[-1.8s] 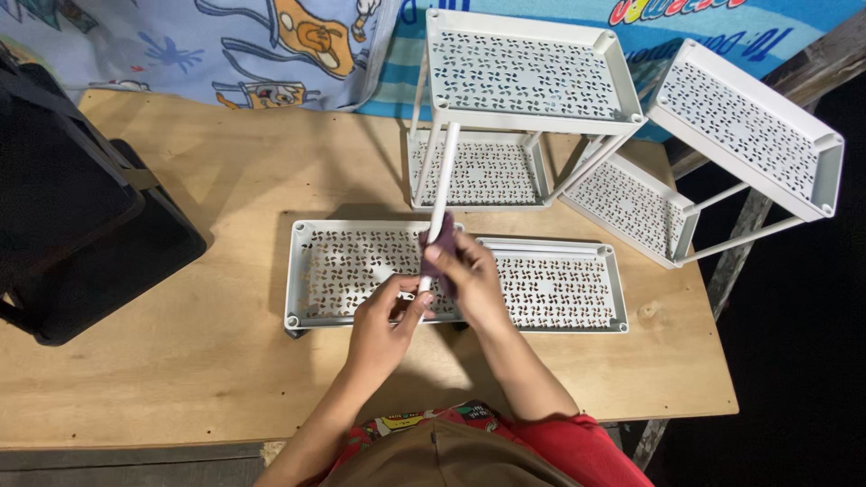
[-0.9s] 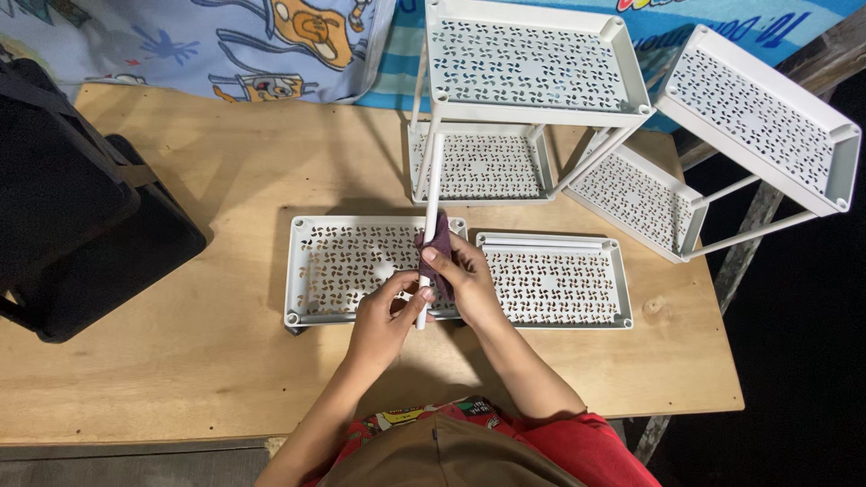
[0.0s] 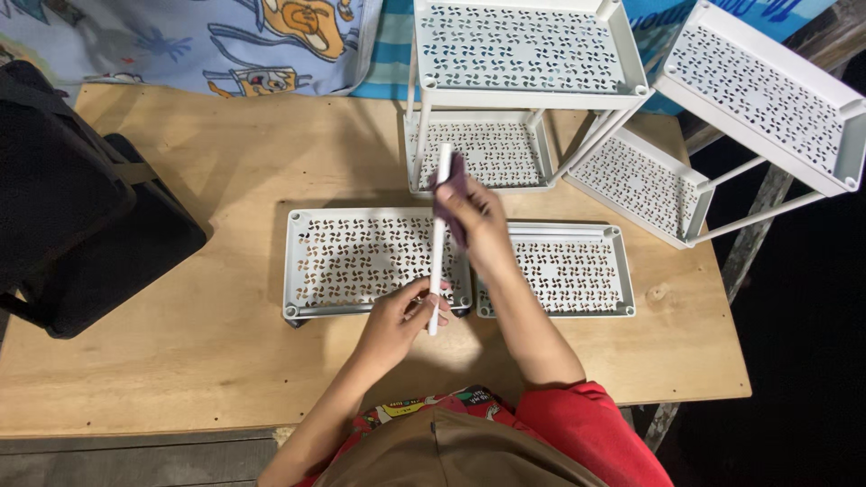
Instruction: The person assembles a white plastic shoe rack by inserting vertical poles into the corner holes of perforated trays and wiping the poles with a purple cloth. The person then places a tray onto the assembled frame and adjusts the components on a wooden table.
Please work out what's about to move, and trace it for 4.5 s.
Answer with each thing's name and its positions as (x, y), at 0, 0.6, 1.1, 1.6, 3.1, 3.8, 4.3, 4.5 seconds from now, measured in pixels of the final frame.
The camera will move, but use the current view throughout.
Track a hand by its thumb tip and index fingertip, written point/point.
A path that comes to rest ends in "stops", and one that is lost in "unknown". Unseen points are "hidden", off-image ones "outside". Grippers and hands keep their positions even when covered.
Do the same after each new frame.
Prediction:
purple cloth: (453, 192) (421, 248) (446, 187) (417, 223) (433, 220) (471, 183) (442, 217) (434, 220)
white plastic pole: (438, 239) (407, 224) (434, 236) (407, 225) (424, 218) (452, 232) (437, 202) (432, 192)
left hand: (436, 300)/(447, 290) (417, 291)/(424, 281) (440, 300)/(433, 275) (416, 282)/(404, 261) (418, 282)/(420, 258) (433, 296)/(441, 274) (420, 298)/(426, 295) (418, 292)/(424, 302)
right hand: (441, 192)/(432, 186) (408, 255)/(405, 247) (436, 181)/(429, 173) (409, 230)/(402, 217) (423, 221)/(419, 212) (462, 188)/(455, 179) (430, 217)/(424, 211) (422, 227)/(417, 219)

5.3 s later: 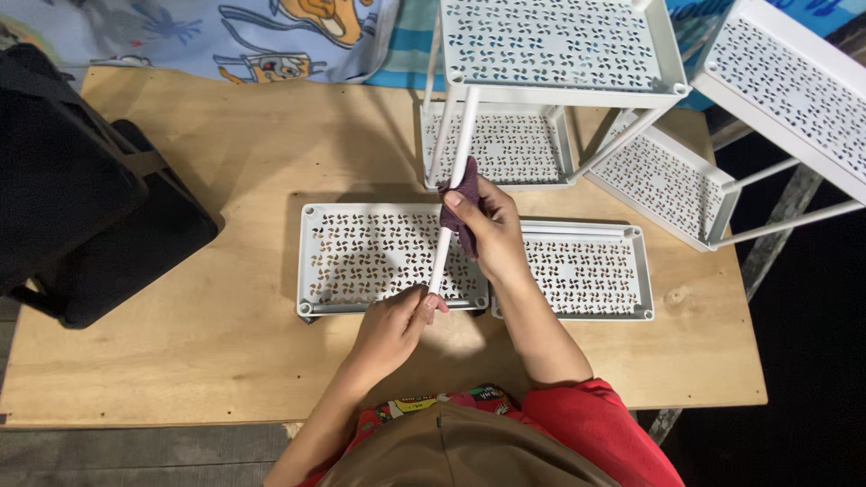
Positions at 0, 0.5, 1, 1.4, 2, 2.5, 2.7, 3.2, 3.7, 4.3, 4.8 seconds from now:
purple cloth: (463, 203) (423, 262) (462, 229) (476, 206) (440, 257) (492, 147) (480, 155) (454, 200) (495, 158) (504, 175) (500, 222)
white plastic pole: (453, 196) (405, 173) (452, 196) (470, 190) (420, 197) (473, 222) (464, 226) (445, 223) (478, 242) (476, 243) (408, 255)
left hand: (435, 301)/(436, 307) (410, 284)/(416, 293) (443, 316)/(440, 322) (430, 294)/(435, 304) (433, 310)/(432, 323) (466, 332)/(462, 337) (459, 325)/(459, 321) (453, 308)/(447, 307) (477, 326)/(479, 312) (457, 328)/(453, 323) (357, 282)/(354, 269)
right hand: (451, 196)/(447, 191) (407, 265)/(406, 264) (452, 221)/(446, 220) (464, 202)/(457, 195) (422, 256)/(419, 253) (489, 134)/(476, 136) (473, 152)/(461, 149) (445, 196)/(437, 192) (491, 151)/(478, 149) (498, 168)/(489, 167) (486, 231)/(486, 221)

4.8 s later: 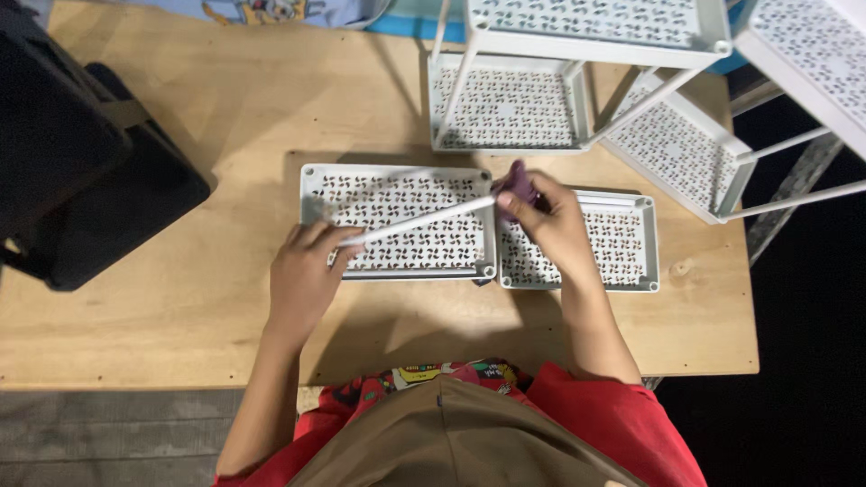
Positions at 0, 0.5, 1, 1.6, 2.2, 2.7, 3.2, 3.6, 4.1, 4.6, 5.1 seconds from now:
purple cloth: (516, 189) (484, 235) (480, 247) (493, 231) (555, 240) (568, 241) (575, 236) (571, 235) (575, 235) (584, 227) (520, 217)
white plastic pole: (417, 222) (401, 246) (403, 251) (406, 258) (384, 258) stops
white plastic pole: (604, 204) (604, 204) (604, 204) (604, 204) (604, 204) (604, 204) (604, 204) (700, 140) (722, 148) outside outside
left hand: (360, 248)/(356, 235) (353, 254)/(353, 238) (350, 256)/(356, 241) (356, 261)/(358, 240) (461, 240)/(470, 215) (516, 218)/(532, 196) (506, 214)/(531, 189) (505, 214)/(521, 205) (503, 226)/(527, 208) (522, 216)/(530, 201) (504, 237)/(496, 221)
right hand: (500, 199)/(500, 188) (473, 248)/(483, 239) (477, 257)/(479, 239) (485, 243)/(488, 226) (542, 248)/(561, 228) (554, 252)/(570, 234) (564, 243)/(576, 230) (560, 241)/(571, 229) (568, 243)/(567, 230) (591, 235)/(585, 219) (527, 224)/(521, 200)

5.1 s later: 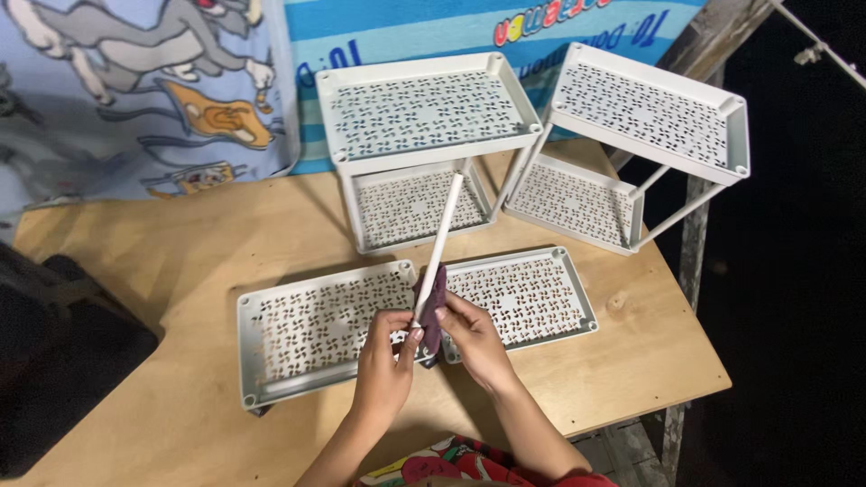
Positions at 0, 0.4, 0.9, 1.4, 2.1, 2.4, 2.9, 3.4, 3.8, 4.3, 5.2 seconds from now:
purple cloth: (432, 308) (399, 307) (376, 251) (364, 310) (388, 241) (373, 293) (402, 233) (378, 296) (400, 264) (382, 270) (395, 254)
white plastic pole: (437, 254) (394, 261) (376, 278) (359, 272) (384, 279) (370, 276) (398, 286) (377, 284) (395, 286) (382, 290) (393, 298)
left hand: (417, 331)/(408, 319) (396, 346)/(382, 334) (387, 368)/(377, 356) (365, 361)/(352, 335) (380, 362)/(374, 330) (371, 355)/(364, 324) (395, 367)/(392, 335) (376, 356)/(370, 331) (388, 366)/(387, 337) (387, 362)/(388, 337) (389, 371)/(400, 344)
right hand: (438, 313)/(430, 292) (389, 311)/(382, 304) (370, 257)/(360, 246) (355, 316)/(347, 301) (379, 246)/(371, 239) (365, 300)/(358, 281) (390, 231)/(389, 206) (364, 301)/(361, 284) (387, 262)/(382, 247) (373, 274)/(363, 256) (389, 251)/(375, 244)

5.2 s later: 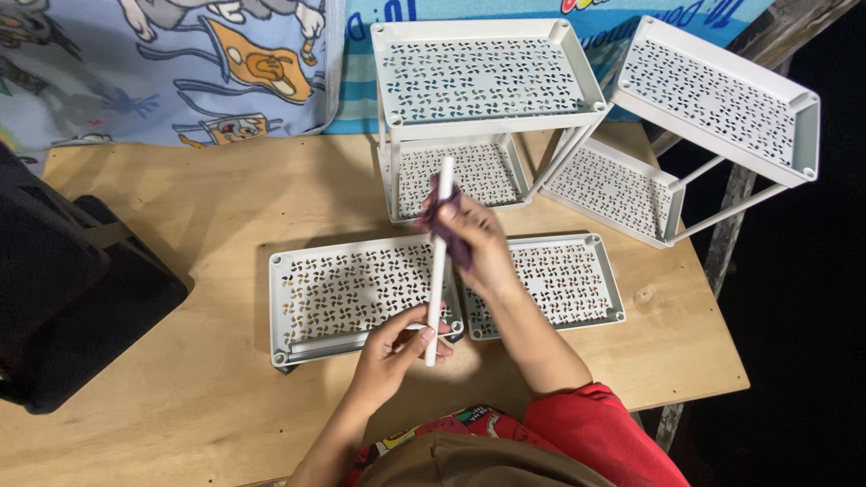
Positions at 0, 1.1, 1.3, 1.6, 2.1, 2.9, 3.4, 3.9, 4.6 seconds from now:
purple cloth: (448, 216) (461, 181) (449, 202) (408, 273) (405, 281) (407, 252) (409, 279) (447, 213) (404, 285)
white plastic pole: (438, 261) (446, 246) (436, 238) (398, 223) (397, 213) (404, 209) (400, 201) (440, 225) (394, 213)
left hand: (429, 333)/(439, 309) (432, 339)/(440, 342) (423, 334)/(426, 342) (412, 323)/(418, 333) (405, 320)/(414, 329) (391, 312)/(406, 332) (400, 317)/(409, 336) (423, 328)/(421, 333) (405, 317)/(409, 319)
right hand: (443, 212)/(428, 204) (459, 169)/(448, 159) (444, 194)/(435, 186) (395, 275)/(388, 271) (397, 282)/(386, 273) (391, 255)/(383, 243) (399, 274)/(388, 260) (442, 201)/(433, 188) (391, 286)/(384, 271)

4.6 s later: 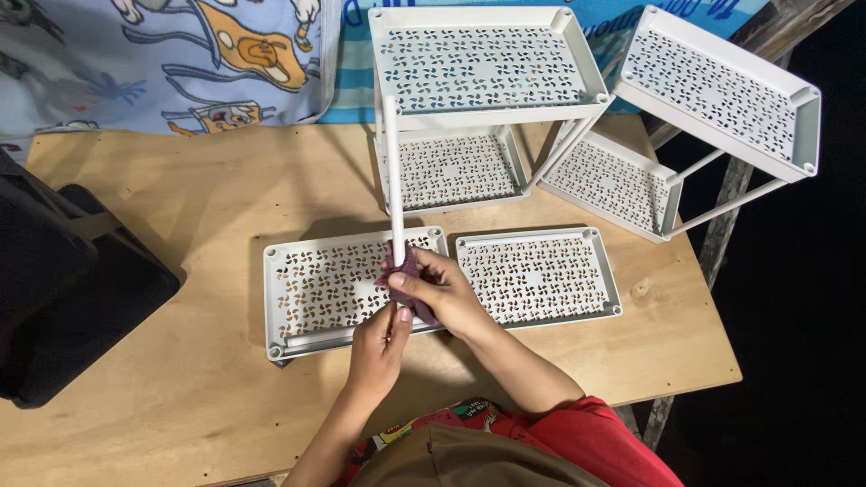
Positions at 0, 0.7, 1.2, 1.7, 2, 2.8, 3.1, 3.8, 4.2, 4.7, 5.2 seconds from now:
purple cloth: (405, 279) (480, 153) (484, 172) (477, 246) (454, 277) (443, 285) (446, 288) (576, 287) (576, 283) (564, 283) (568, 281)
white plastic pole: (395, 206) (467, 238) (450, 242) (383, 275) (362, 294) (358, 301) (359, 306) (395, 285) stops
white plastic pole: (522, 238) (522, 238) (522, 238) (522, 238) (522, 238) (522, 238) (522, 238) (522, 238) (522, 238) (522, 238) (637, 168)
left hand: (405, 311)/(408, 313) (457, 348)/(453, 352) (425, 326)/(426, 333) (325, 305)/(330, 292) (311, 306)/(319, 293) (313, 316)/(324, 305) (327, 312)/(329, 289) (480, 297)/(494, 283) (496, 310)/(506, 293) (479, 270)/(487, 248) (478, 270)/(486, 246)
right hand: (392, 280)/(384, 265) (481, 138)/(469, 121) (485, 160)/(470, 149) (466, 238)/(460, 229) (445, 281)/(444, 275) (436, 301)/(445, 283) (444, 303)/(448, 287) (569, 289)/(574, 283) (570, 285)/(575, 276) (559, 286)/(565, 278) (563, 284)/(568, 277)

